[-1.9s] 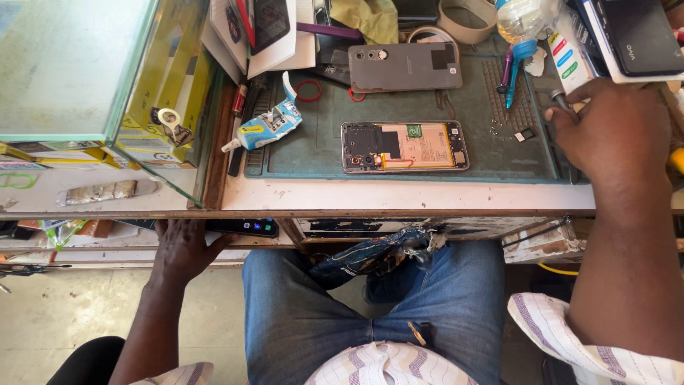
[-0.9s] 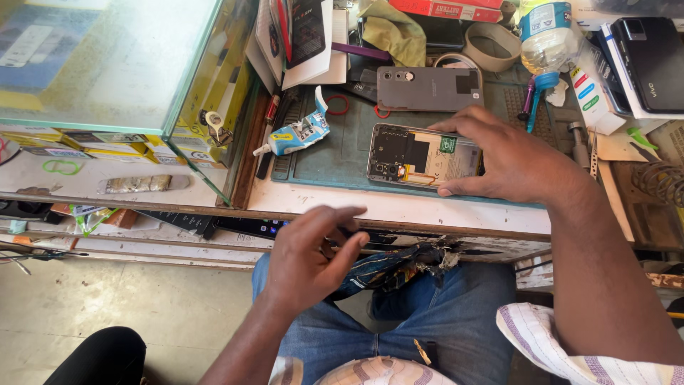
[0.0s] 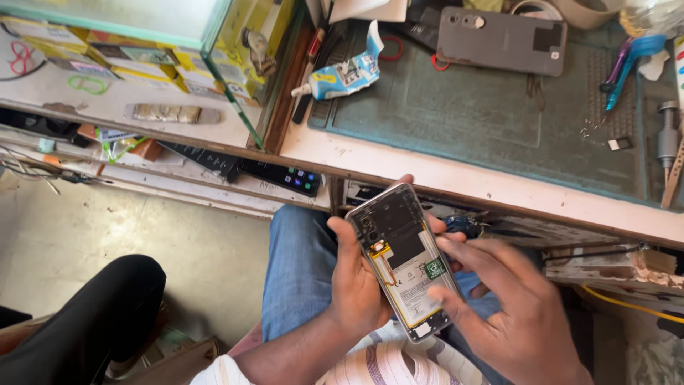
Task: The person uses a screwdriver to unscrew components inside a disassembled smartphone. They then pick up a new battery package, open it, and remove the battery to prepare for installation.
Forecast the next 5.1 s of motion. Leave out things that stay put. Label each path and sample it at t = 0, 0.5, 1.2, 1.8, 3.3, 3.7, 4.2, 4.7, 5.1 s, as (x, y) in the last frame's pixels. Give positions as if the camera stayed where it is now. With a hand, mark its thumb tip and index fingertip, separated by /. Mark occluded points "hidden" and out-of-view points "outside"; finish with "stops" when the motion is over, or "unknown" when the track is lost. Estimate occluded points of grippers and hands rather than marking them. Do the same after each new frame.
opened smartphone with exposed battery: (404, 262) (420, 289) (420, 293) (422, 291) (448, 105) (436, 118) (448, 126) (449, 131) (449, 134)
gray precision screwdriver: (668, 139) (668, 139) (668, 139) (668, 139) (668, 139) (668, 139) (659, 127) outside (577, 112)
left hand: (327, 221)/(404, 181) (354, 220)/(431, 205) (362, 218)/(442, 212) (364, 215)/(442, 213) (450, 67)/(431, 23) (432, 132)/(398, 51) (426, 151)/(398, 85) (465, 160)/(466, 83) (463, 148)/(466, 83)
right hand: (436, 293)/(451, 243) (428, 274)/(429, 245) (429, 258)/(430, 246) (429, 252)/(432, 247) (457, 173)/(497, 75) (457, 164)/(480, 74) (649, 137)/(673, 103) (672, 71)/outside (564, 120)/(616, 78)

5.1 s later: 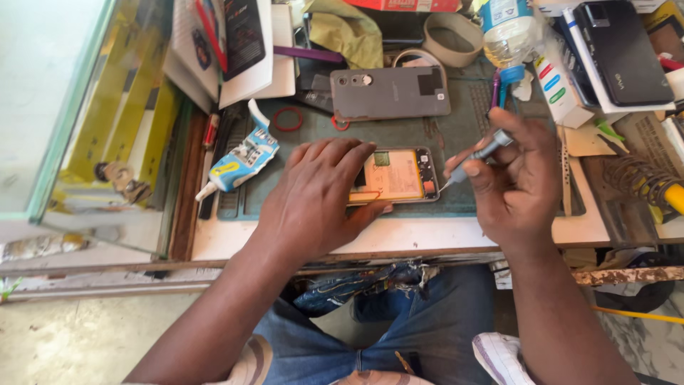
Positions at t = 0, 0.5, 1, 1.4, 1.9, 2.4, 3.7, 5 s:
gray precision screwdriver: (473, 160) (467, 166) (462, 163) (466, 163) (465, 164) (465, 164) (466, 165) (539, 131)
right hand: (466, 166)/(498, 121) (446, 173)/(477, 132) (441, 175)/(463, 130) (476, 162)/(472, 130) (475, 167)/(472, 127) (469, 167)/(470, 129) (476, 167)/(472, 125) (531, 113)/(566, 97)

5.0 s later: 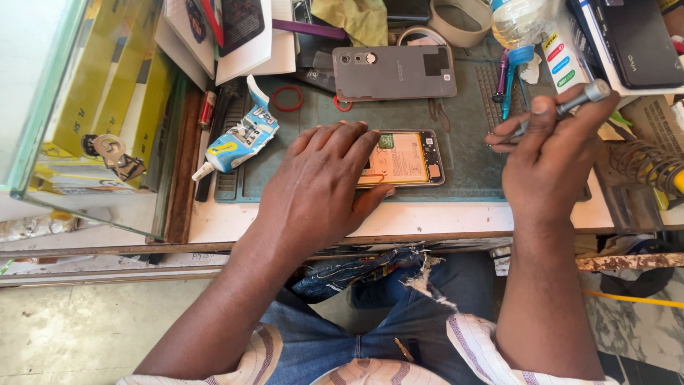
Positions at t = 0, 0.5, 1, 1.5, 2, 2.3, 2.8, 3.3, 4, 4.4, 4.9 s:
opened smartphone with exposed battery: (383, 159) (380, 160) (379, 159) (380, 159) (383, 161) (386, 160) (413, 155) (390, 161) stops
gray precision screwdriver: (552, 113) (517, 136) (467, 149) (466, 153) (466, 153) (471, 148) (494, 140) (482, 151) (480, 155) stops
left hand: (387, 186)/(370, 130) (387, 187)/(368, 129) (385, 186)/(369, 129) (386, 187)/(370, 130) (386, 187)/(372, 128) (385, 187)/(377, 130) (412, 184)/(411, 117) (400, 195)/(385, 135) (395, 201)/(386, 132) stops
right hand: (545, 93)/(582, 77) (496, 131)/(528, 109) (446, 157)/(478, 108) (438, 165)/(472, 115) (449, 157)/(470, 117) (442, 161)/(471, 103) (474, 144)/(499, 96) (473, 163)/(486, 112) (480, 164)/(495, 114) stops

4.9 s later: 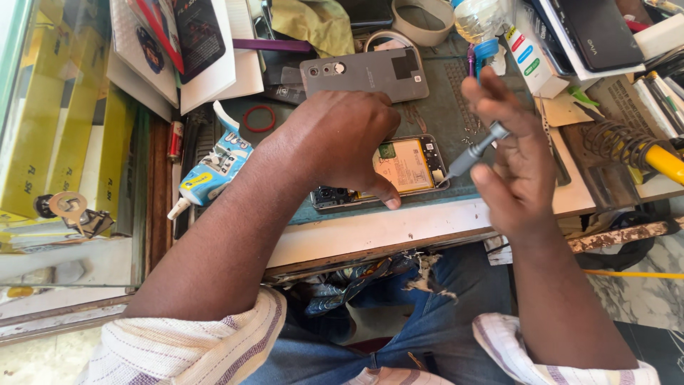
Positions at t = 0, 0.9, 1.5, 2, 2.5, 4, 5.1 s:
gray precision screwdriver: (470, 156) (475, 152) (525, 113) (552, 97) (496, 126) (476, 134) (475, 135)
right hand: (474, 163)/(480, 106) (469, 162)/(493, 107) (507, 118)/(540, 71) (539, 88)/(546, 84) (478, 135)/(492, 103) (464, 148)/(482, 97) (485, 138)/(489, 87)

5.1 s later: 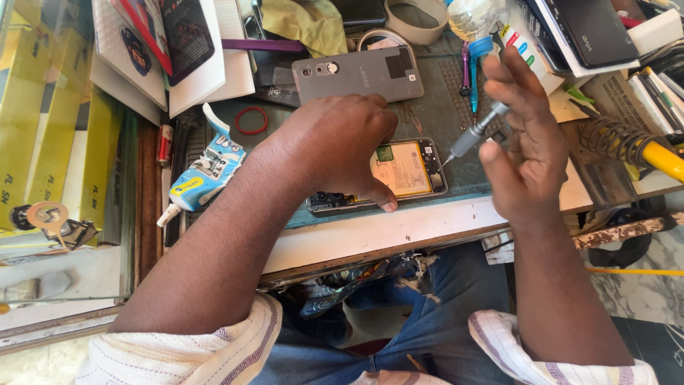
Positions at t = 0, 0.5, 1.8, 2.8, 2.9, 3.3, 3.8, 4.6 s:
gray precision screwdriver: (472, 136) (475, 136) (478, 130) (487, 129) (488, 129) (552, 101) (548, 107) (480, 127)
right hand: (482, 139)/(486, 88) (490, 142)/(488, 96) (459, 146)/(505, 82) (468, 141)/(520, 81) (471, 140)/(529, 77) (525, 99)/(550, 94) (527, 98)/(545, 93) (453, 138)/(500, 86)

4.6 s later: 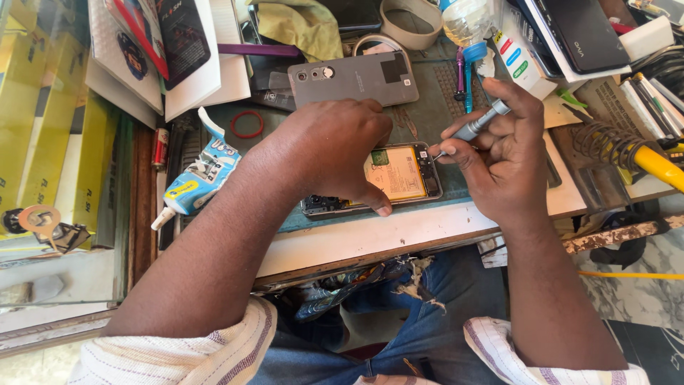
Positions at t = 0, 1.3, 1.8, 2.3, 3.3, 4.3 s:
gray precision screwdriver: (470, 130) (458, 130) (455, 132) (462, 120) (459, 122) (461, 126)
right hand: (445, 141)/(489, 89) (446, 138)/(461, 94) (442, 151)/(458, 99) (460, 128)/(474, 78) (457, 134)/(471, 75) (472, 131)/(475, 80)

